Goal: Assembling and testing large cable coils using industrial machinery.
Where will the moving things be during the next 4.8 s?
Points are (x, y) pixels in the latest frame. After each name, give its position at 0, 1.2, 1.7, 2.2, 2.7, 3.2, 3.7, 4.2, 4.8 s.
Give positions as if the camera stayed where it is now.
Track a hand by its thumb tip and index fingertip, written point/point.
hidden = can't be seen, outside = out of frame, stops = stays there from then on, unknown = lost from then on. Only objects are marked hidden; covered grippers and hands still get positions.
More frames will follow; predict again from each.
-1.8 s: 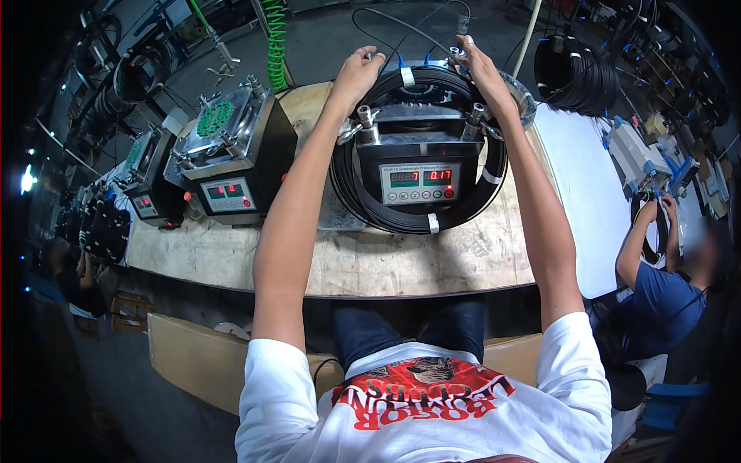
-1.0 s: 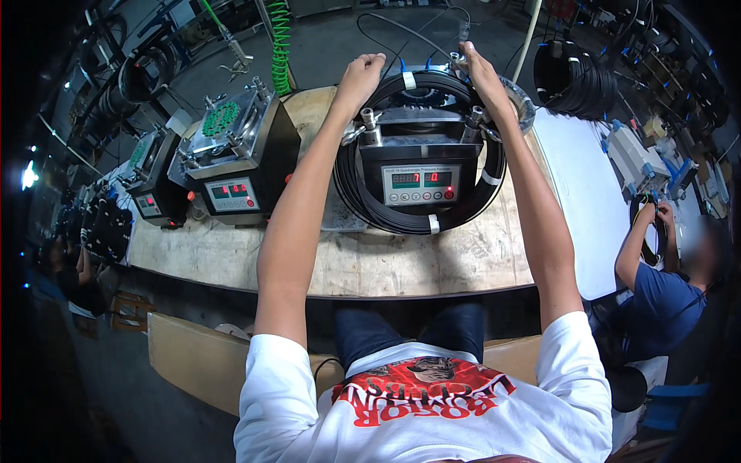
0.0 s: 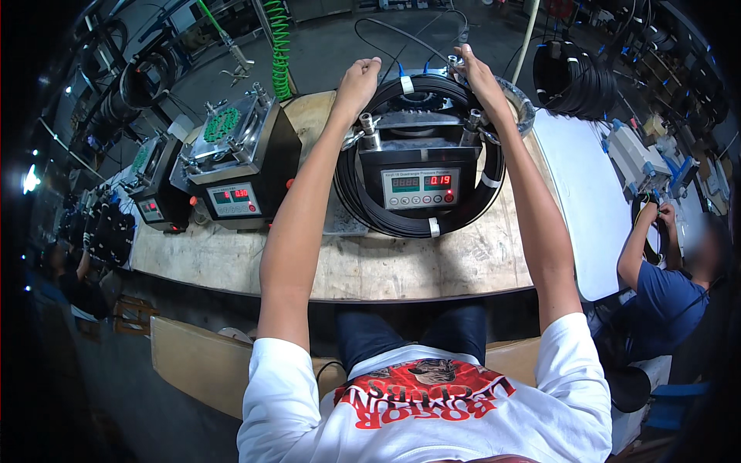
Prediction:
left hand: (377, 59)/(371, 65) (373, 60)/(373, 62) (376, 58)/(372, 58) (377, 59)/(376, 63) (374, 53)/(371, 56) (362, 49)/(372, 63) (359, 50)/(371, 68) (366, 50)/(369, 61) (367, 49)/(376, 66)
right hand: (465, 47)/(457, 53) (463, 49)/(455, 52) (465, 49)/(456, 50) (463, 48)/(455, 61) (474, 47)/(466, 55) (481, 47)/(469, 57) (476, 48)/(464, 53) stops

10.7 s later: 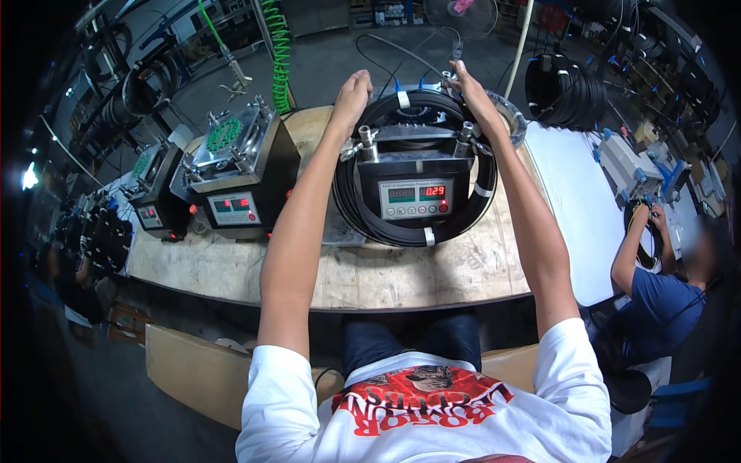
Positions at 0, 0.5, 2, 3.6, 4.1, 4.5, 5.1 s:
left hand: (367, 71)/(371, 74) (373, 70)/(373, 71) (376, 66)/(379, 78) (371, 77)/(374, 93) (374, 78)/(377, 94) (379, 77)/(379, 83) (352, 73)/(361, 77)
right hand: (460, 62)/(454, 67) (463, 61)/(454, 66) (464, 69)/(458, 73) (447, 66)/(454, 62) (433, 78)/(425, 74) (462, 69)/(459, 56) (461, 112)/(475, 90)

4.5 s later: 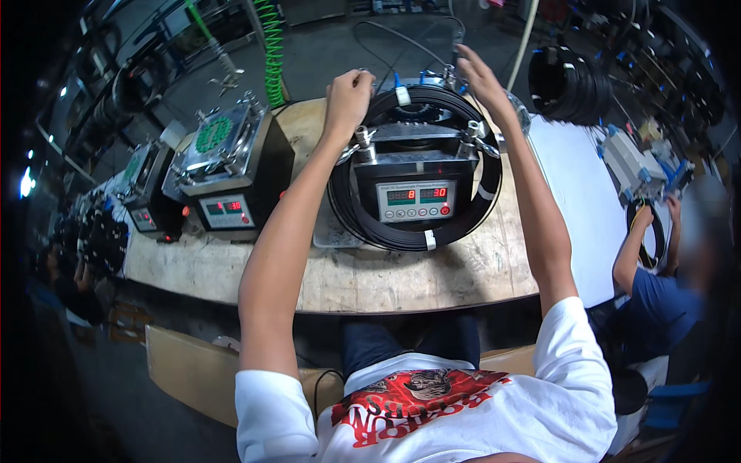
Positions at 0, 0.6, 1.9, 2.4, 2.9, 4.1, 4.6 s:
left hand: (375, 70)/(375, 76) (347, 64)/(356, 68) (353, 56)/(388, 70) (334, 115)/(339, 107) (352, 144)/(342, 137) (386, 163)/(348, 119) (387, 166)/(346, 120)
right hand: (466, 61)/(462, 47) (465, 109)/(481, 85) (469, 113)/(481, 93) (469, 110)/(485, 90) (468, 113)/(484, 93) (485, 139)/(490, 152) (483, 149)/(503, 137)

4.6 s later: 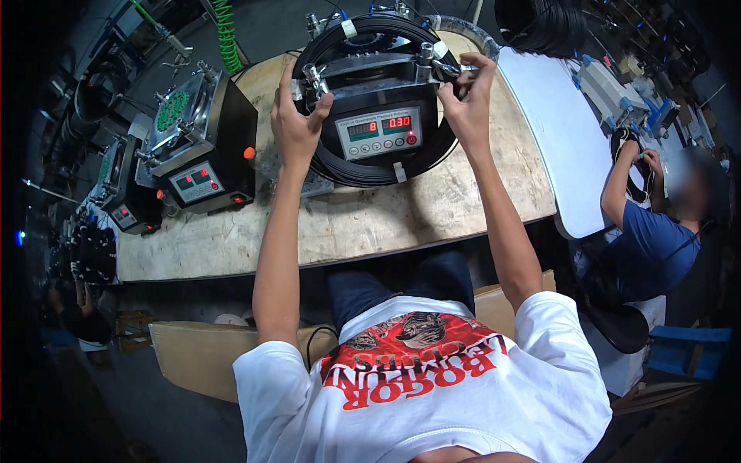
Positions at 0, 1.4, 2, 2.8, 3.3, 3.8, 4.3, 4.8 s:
right hand: (441, 70)/(462, 56) (373, 23)/(376, 15) outside outside/(409, 6) outside/(413, 3) (483, 48)/(481, 27) (468, 143)/(467, 125) (444, 117)/(453, 126)

